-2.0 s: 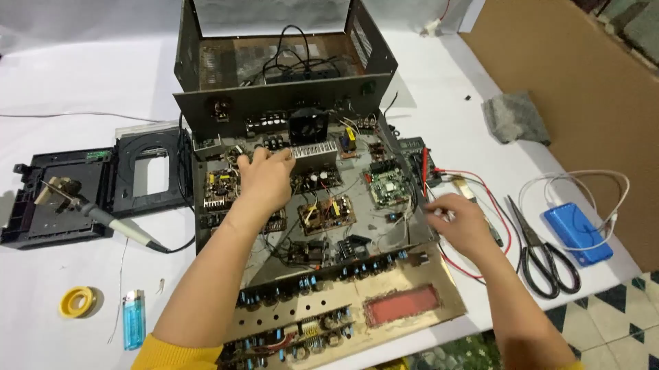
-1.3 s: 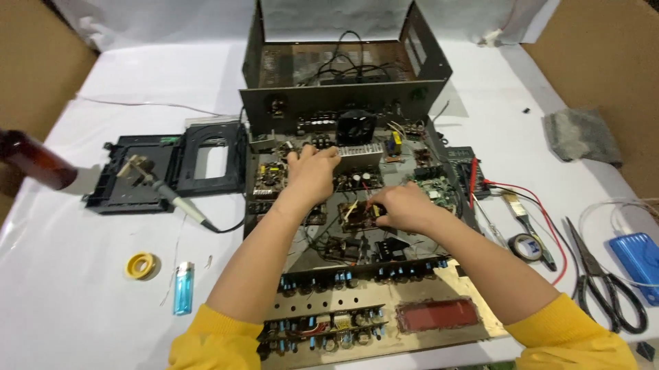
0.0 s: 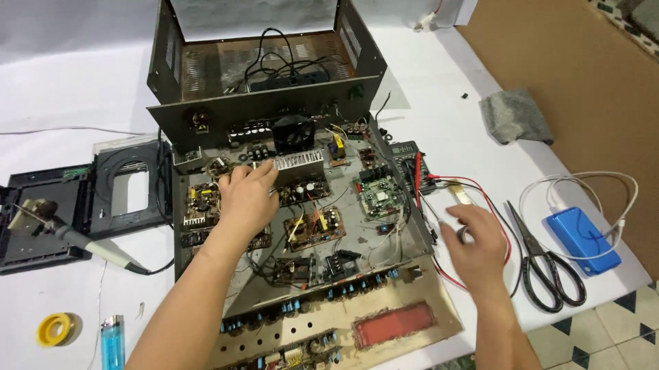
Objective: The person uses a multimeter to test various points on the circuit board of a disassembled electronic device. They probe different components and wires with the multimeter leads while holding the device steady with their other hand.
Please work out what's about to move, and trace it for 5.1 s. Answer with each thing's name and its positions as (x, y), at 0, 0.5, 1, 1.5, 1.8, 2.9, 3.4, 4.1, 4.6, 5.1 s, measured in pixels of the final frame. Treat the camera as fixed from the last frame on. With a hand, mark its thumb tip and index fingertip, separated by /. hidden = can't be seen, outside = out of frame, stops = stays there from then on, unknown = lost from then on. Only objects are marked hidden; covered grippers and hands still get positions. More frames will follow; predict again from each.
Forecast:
left hand: (273, 196)/(275, 171) (188, 118)/(147, 83) (160, 140)/(122, 101) (438, 339)/(404, 278) (544, 369)/(543, 332) (264, 202)/(264, 196) (287, 175)/(294, 165) (279, 171)/(287, 171) (282, 167)/(281, 177) (290, 163)/(284, 178)
right hand: (439, 230)/(444, 216) (163, 350)/(159, 306) outside (470, 112)/(481, 106) (497, 84)/(506, 77) (442, 232)/(451, 215) (455, 163)/(449, 162) (492, 222)/(489, 225) (468, 229)/(471, 219) (322, 209)/(316, 204)

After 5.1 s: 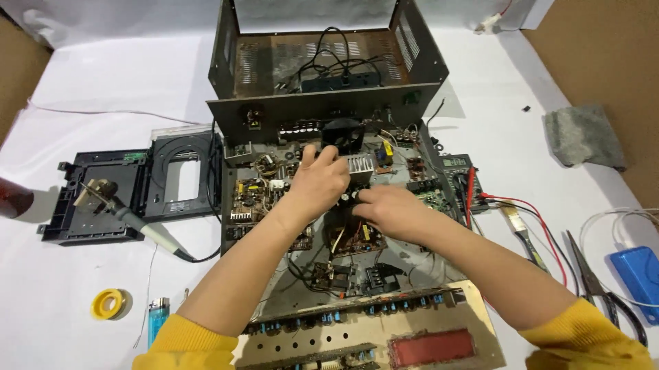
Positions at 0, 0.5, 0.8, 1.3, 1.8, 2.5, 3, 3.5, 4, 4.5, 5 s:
clear-handled tester screwdriver: (481, 230) (481, 230) (481, 230) (566, 250) (480, 224) (510, 223) (544, 246) (513, 208) (523, 220) (456, 185) (403, 177)
left hand: (342, 170)/(334, 185) (343, 172)/(338, 183) (327, 175)/(331, 189) (328, 182)/(340, 177) (383, 231)/(380, 221) (370, 257)/(357, 231) (392, 238)/(377, 225) (416, 194)/(408, 189) (410, 186)/(408, 195) (398, 228)/(401, 227) (407, 243)/(393, 235)
right hand: (368, 219)/(362, 213) (380, 216)/(377, 214) (495, 239)/(501, 229) (567, 248)/(574, 239) (484, 225)/(477, 199) (509, 242)/(497, 228) (540, 266)/(538, 235) (503, 208)/(509, 207) (515, 220)/(515, 212) (449, 189)/(454, 190) (394, 182)/(403, 192)

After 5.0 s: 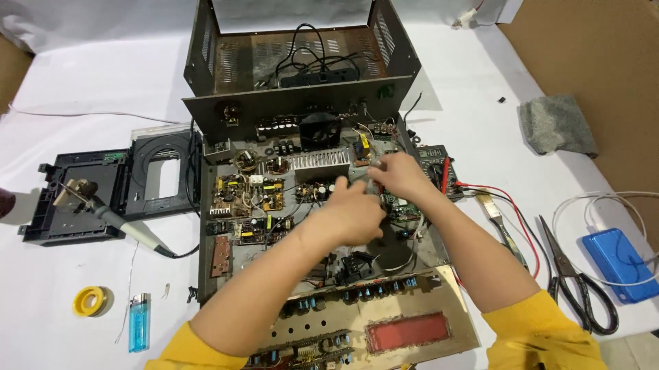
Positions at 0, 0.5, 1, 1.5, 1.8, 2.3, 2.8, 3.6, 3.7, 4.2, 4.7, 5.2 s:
clear-handled tester screwdriver: (379, 168) (417, 166) (426, 185) (425, 179) (427, 181) (435, 194) (443, 206) (432, 172) (438, 172) (470, 173) (435, 179) (428, 184)
left hand: (381, 230)/(368, 223) (380, 227)/(378, 222) (373, 231)/(375, 227) (373, 231)/(377, 225) (373, 230)/(379, 222) (373, 232)/(374, 228) (375, 229)/(386, 217) stops
right hand: (369, 172)/(379, 182) (401, 174)/(413, 185) (412, 189)/(413, 180) (415, 185)/(419, 174) (418, 189)/(422, 176) (405, 192)/(394, 182) (444, 211)/(439, 200) (437, 176)/(432, 164) (437, 184)/(425, 174) (428, 179)/(426, 182) (439, 191)/(435, 182) (411, 194)/(412, 182)

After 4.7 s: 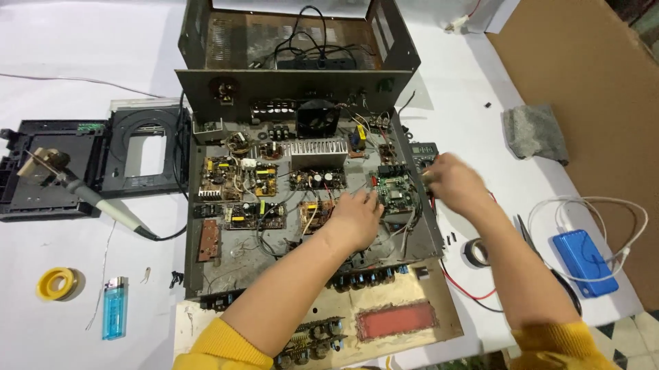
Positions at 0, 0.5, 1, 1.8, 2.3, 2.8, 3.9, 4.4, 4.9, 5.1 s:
clear-handled tester screwdriver: (429, 176) (425, 179) (397, 166) (397, 165) (428, 180) (428, 185) (444, 160) (436, 165) (443, 173) (430, 183)
left hand: (373, 220)/(380, 210) (372, 220)/(380, 210) (369, 223)/(373, 217) (369, 222)/(378, 212) (374, 219)/(380, 208) (373, 221)/(377, 211) (368, 223)/(380, 211) (370, 229)/(378, 212) (366, 237)/(372, 217) (365, 236)/(371, 218)
right hand: (433, 187)/(428, 179) (409, 188)/(410, 177) (386, 174)/(395, 170) (391, 171)/(392, 164) (410, 182)/(419, 177) (412, 192)/(413, 181) (436, 161)/(439, 151) (430, 168)/(435, 159) (430, 182)/(433, 167) (420, 193)/(422, 178)

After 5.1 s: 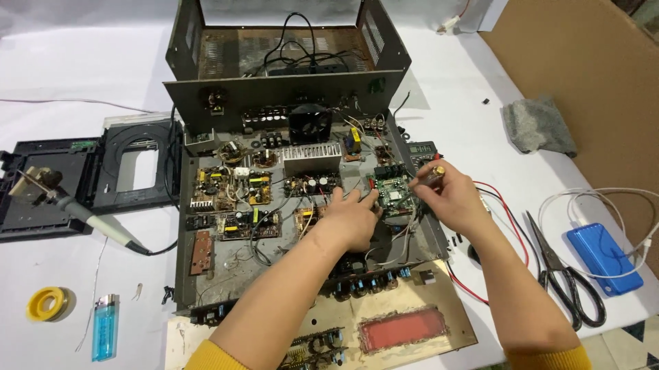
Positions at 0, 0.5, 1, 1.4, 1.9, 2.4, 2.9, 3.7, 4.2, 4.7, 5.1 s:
clear-handled tester screwdriver: (426, 179) (436, 174) (427, 180) (417, 188) (430, 182) (437, 173) (419, 168) (411, 168) (412, 174) (396, 193) (384, 185)
left hand: (363, 240)/(369, 221) (366, 240)/(374, 216) (362, 236)/(366, 224) (360, 231)/(363, 228) (359, 237)/(360, 231) (324, 209)/(320, 198) (362, 217)/(365, 205) (359, 224)/(363, 204) (359, 219)/(371, 195) (323, 225)/(319, 215) (326, 243)/(329, 225)
right hand: (417, 191)/(418, 175) (421, 180)/(430, 172) (416, 193)/(416, 176) (409, 199)/(406, 184) (414, 190)/(420, 182) (426, 176)/(432, 162) (410, 172)/(416, 164) (404, 171)/(408, 165) (400, 183)/(401, 171) (389, 198)/(392, 186) (376, 188)/(380, 177)

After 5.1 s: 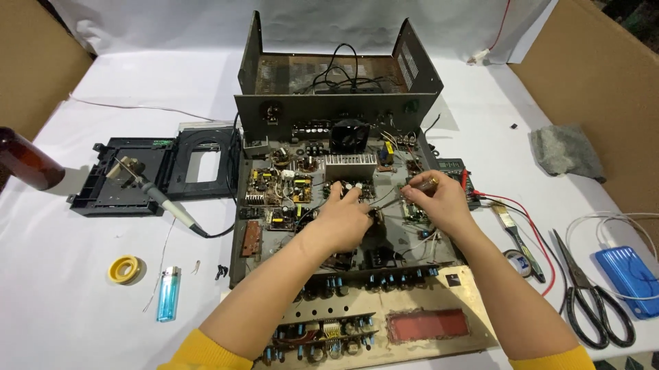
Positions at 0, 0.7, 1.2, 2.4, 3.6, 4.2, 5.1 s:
clear-handled tester screwdriver: (414, 191) (398, 186) (365, 186) (397, 217) (383, 221) (372, 216) (356, 192)
left hand: (358, 240)/(361, 225) (357, 247)/(357, 231) (353, 250)/(356, 230) (351, 238)/(362, 220) (343, 226)/(347, 220) (336, 217)/(336, 218) (338, 217)/(333, 219)
right hand: (407, 193)/(411, 184) (393, 186)/(399, 179) (363, 190)/(363, 183) (394, 221)/(392, 210) (375, 227)/(374, 218) (368, 224)/(368, 214) (350, 196)/(352, 184)

